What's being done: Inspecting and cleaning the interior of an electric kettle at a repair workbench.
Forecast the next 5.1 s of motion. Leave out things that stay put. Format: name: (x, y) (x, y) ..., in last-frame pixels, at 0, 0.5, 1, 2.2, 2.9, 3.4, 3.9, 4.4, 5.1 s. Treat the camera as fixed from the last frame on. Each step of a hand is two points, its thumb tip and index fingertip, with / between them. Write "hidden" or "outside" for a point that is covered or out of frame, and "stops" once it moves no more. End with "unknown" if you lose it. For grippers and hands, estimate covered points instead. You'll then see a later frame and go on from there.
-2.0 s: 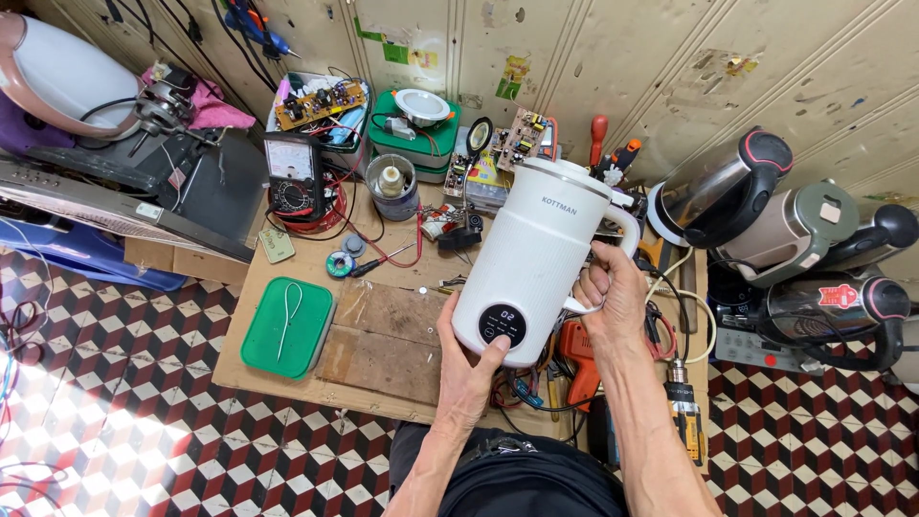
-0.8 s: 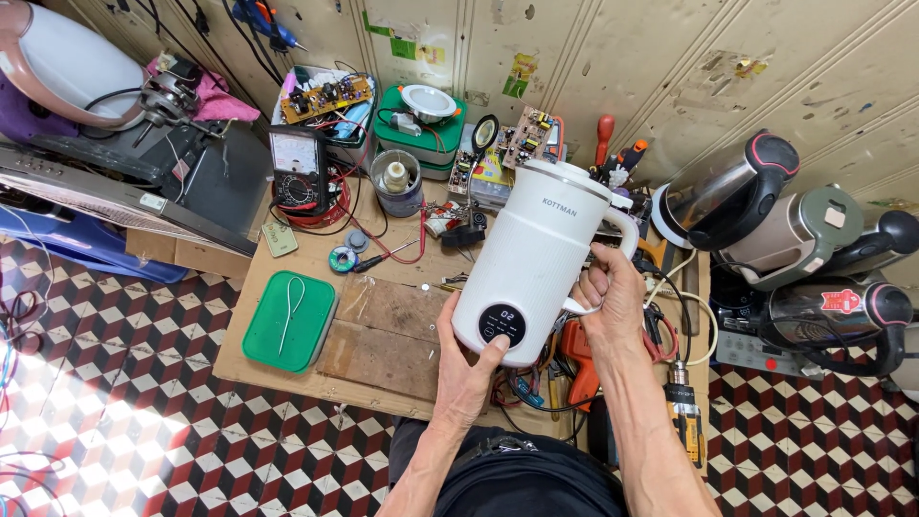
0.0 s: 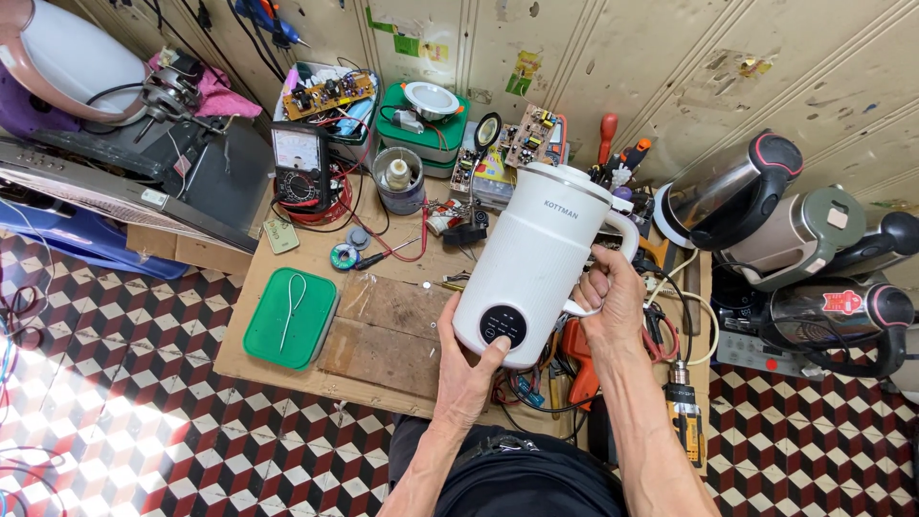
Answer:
white electric kettle: (528, 267) (526, 267) (525, 267) (524, 270) (515, 272) (510, 275) (457, 307) (423, 326) (475, 319)
white round kettle lid: (570, 174) (566, 172) (565, 174) (562, 179) (551, 182) (542, 184) (456, 236) (411, 304) (467, 309)
left hand: (505, 343)/(457, 294) (503, 347)/(456, 295) (521, 365)/(453, 297) (523, 365)/(452, 298) (518, 366)/(448, 301) (512, 367)/(444, 303) (484, 382)/(423, 327) (450, 360)/(404, 339) (473, 335)/(416, 286)
right hand: (600, 250)/(606, 267) (600, 248)/(606, 267) (598, 249)/(605, 268) (595, 254)/(603, 272) (589, 254)/(594, 270) (581, 254)/(588, 270) (493, 300)/(500, 306) (454, 368)/(453, 363) (524, 329)/(515, 322)

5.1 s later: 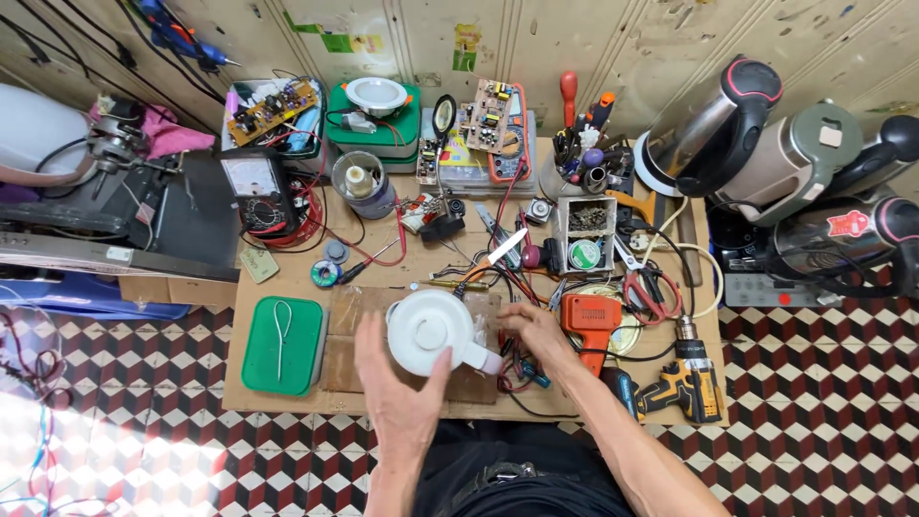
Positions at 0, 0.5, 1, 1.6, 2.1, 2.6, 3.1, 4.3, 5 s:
white round kettle lid: (429, 330) (433, 323) (430, 319) (429, 321) (432, 325) (436, 330) (439, 334) (408, 296) (369, 319)
black power cord connector: hidden (462, 298) (459, 308) (466, 306) (470, 294) (502, 271) (461, 241) stops
left hand: (440, 355)/(372, 317) (466, 337)/(407, 292) (449, 326)/(418, 293) (447, 329)/(419, 295) (451, 332)/(423, 297) (453, 335)/(422, 304) (460, 340)/(421, 319) (401, 303)/(377, 291) (355, 325)/(371, 315)
right hand: (506, 323)/(496, 316) (463, 287)/(462, 294) (452, 287)/(454, 300) (453, 283)/(456, 295) (462, 283)/(469, 291) (497, 282)/(489, 293) (490, 371)/(479, 360) (499, 342)/(486, 368) (495, 340)/(480, 363)

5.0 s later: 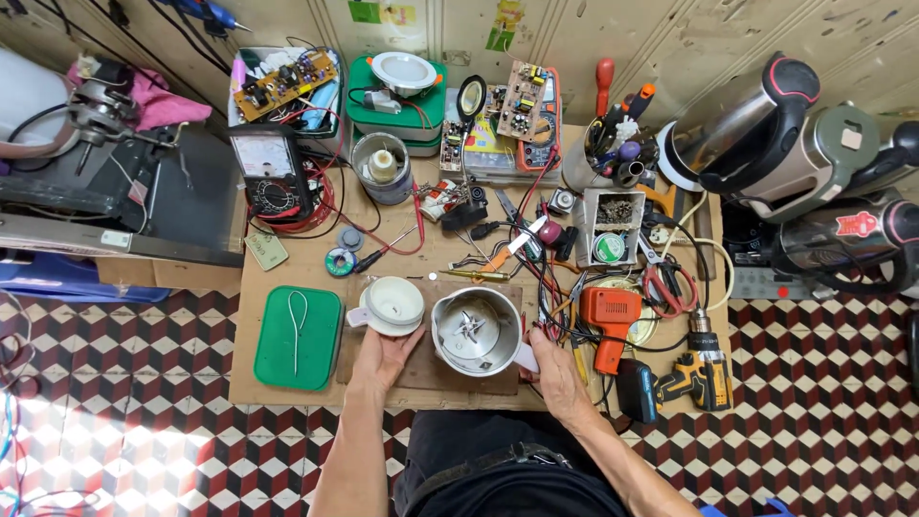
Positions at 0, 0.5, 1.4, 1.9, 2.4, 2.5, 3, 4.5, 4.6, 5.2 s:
left hand: (378, 311)/(393, 300) (484, 405)/(477, 363) (462, 370)/(463, 366) (457, 368)/(449, 366) (455, 380)/(448, 371) (457, 377)/(450, 369) (456, 337)/(466, 327) (462, 335)/(478, 319) (461, 338)/(473, 323) (346, 287)/(349, 274)

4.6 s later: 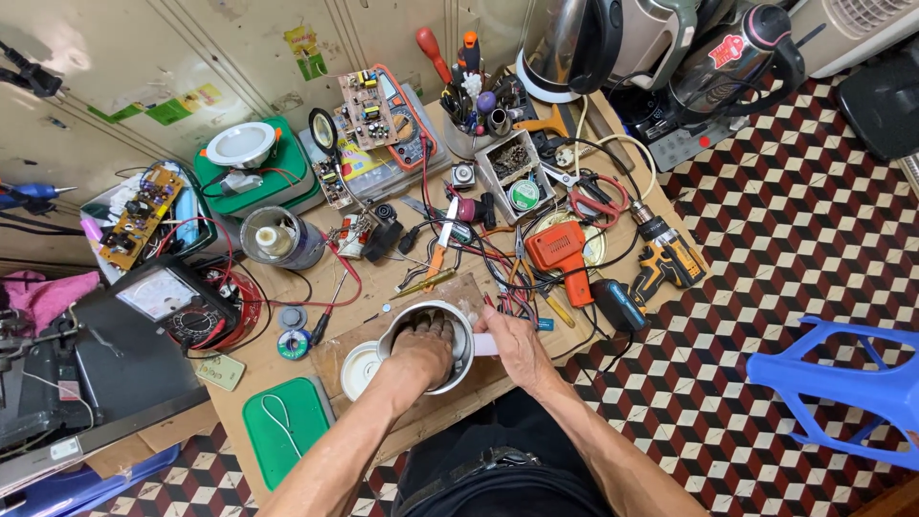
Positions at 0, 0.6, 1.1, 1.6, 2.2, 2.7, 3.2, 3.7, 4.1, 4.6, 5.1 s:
white electric kettle: (429, 345) (443, 344) (439, 349) (442, 361) (442, 361) (418, 371) (425, 369) (433, 357) (440, 343) (444, 343) (429, 340)
white round kettle lid: (362, 369) (362, 369) (386, 368) (320, 409) (411, 342) (408, 381) (406, 377) (410, 369) (429, 346) (433, 346) (422, 338)
left hand: (441, 355)/(447, 335) (306, 375)/(306, 360) (379, 382)/(373, 383) (314, 424)/(312, 406) (384, 350)/(355, 326) (365, 383)/(355, 353) (403, 377)/(379, 348) (420, 368)/(364, 330) (465, 386)/(407, 297) (455, 386)/(409, 300) (444, 355)/(361, 345)
right hand: (492, 309)/(481, 334) (502, 305)/(492, 333) (504, 307)/(495, 335) (500, 289)/(485, 293) (442, 317)/(397, 290) (438, 414)/(398, 333) (433, 410)/(400, 333) (499, 334)/(491, 293) (481, 360)/(473, 324) (478, 359)/(477, 335) (482, 292)/(475, 274)

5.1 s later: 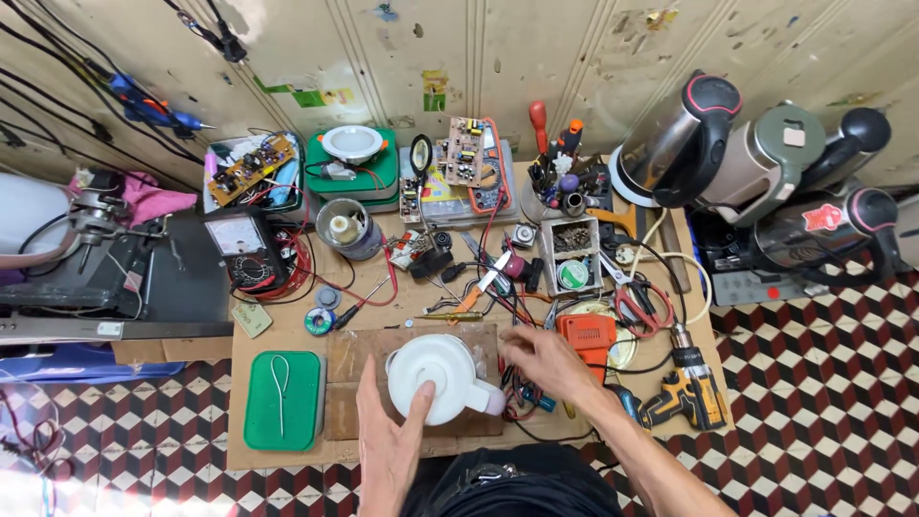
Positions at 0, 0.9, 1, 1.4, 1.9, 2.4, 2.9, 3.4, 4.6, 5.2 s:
white electric kettle: (435, 378) (398, 394) (394, 402) (385, 413) (389, 415) (393, 417) (396, 405) (427, 398) (452, 389) (442, 400)
white round kettle lid: (431, 378) (347, 440) (337, 447) (319, 455) (326, 459) (333, 461) (348, 440) (386, 413) (412, 322) (405, 333)
black power cord connector: (452, 271) (447, 314) (443, 317) (436, 352) (439, 365) (438, 368) (430, 351) (450, 354) hidden hidden
left hand: (443, 399)/(375, 356) (397, 438)/(304, 416) (389, 448)/(298, 422) (374, 455)/(292, 433) (383, 458)/(295, 432) (387, 457)/(300, 432) (386, 436)/(307, 413) (431, 411)/(357, 380) (440, 446)/(428, 414) (469, 472)/(420, 425)
right hand: (499, 353)/(500, 333) (462, 317)/(455, 304) (460, 324)/(454, 313) (454, 355)/(445, 348) (453, 370)/(448, 365) (454, 371)/(447, 370) (446, 350)/(438, 333) (459, 471)/(453, 442) (473, 333)/(471, 328) (470, 349)/(462, 337)

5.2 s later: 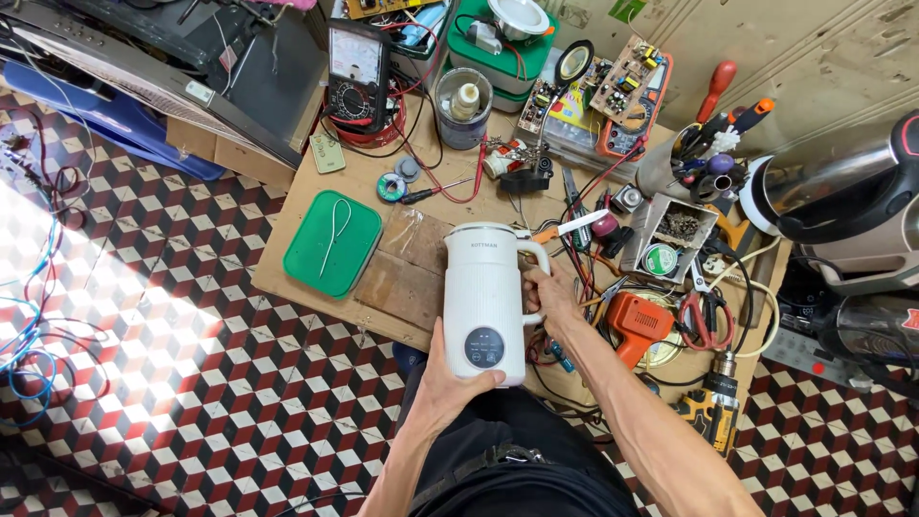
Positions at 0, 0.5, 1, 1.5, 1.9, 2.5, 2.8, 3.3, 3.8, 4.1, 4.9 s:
white electric kettle: (484, 307) (469, 337) stops
white round kettle lid: (482, 228) (484, 266) stops
left hand: (502, 375)/(466, 315) (471, 407)/(439, 326) (475, 426)/(436, 323) (466, 425)/(438, 322) stops
right hand: (528, 275)/(524, 261) (519, 325)/(528, 308) (494, 400)/(504, 375) (480, 394)/(502, 373) (474, 393)/(502, 372) (472, 393)/(501, 372) (470, 393)/(499, 372) (470, 393)/(499, 373) (472, 394)/(499, 374) (481, 396)/(500, 375) (473, 395)/(504, 376)

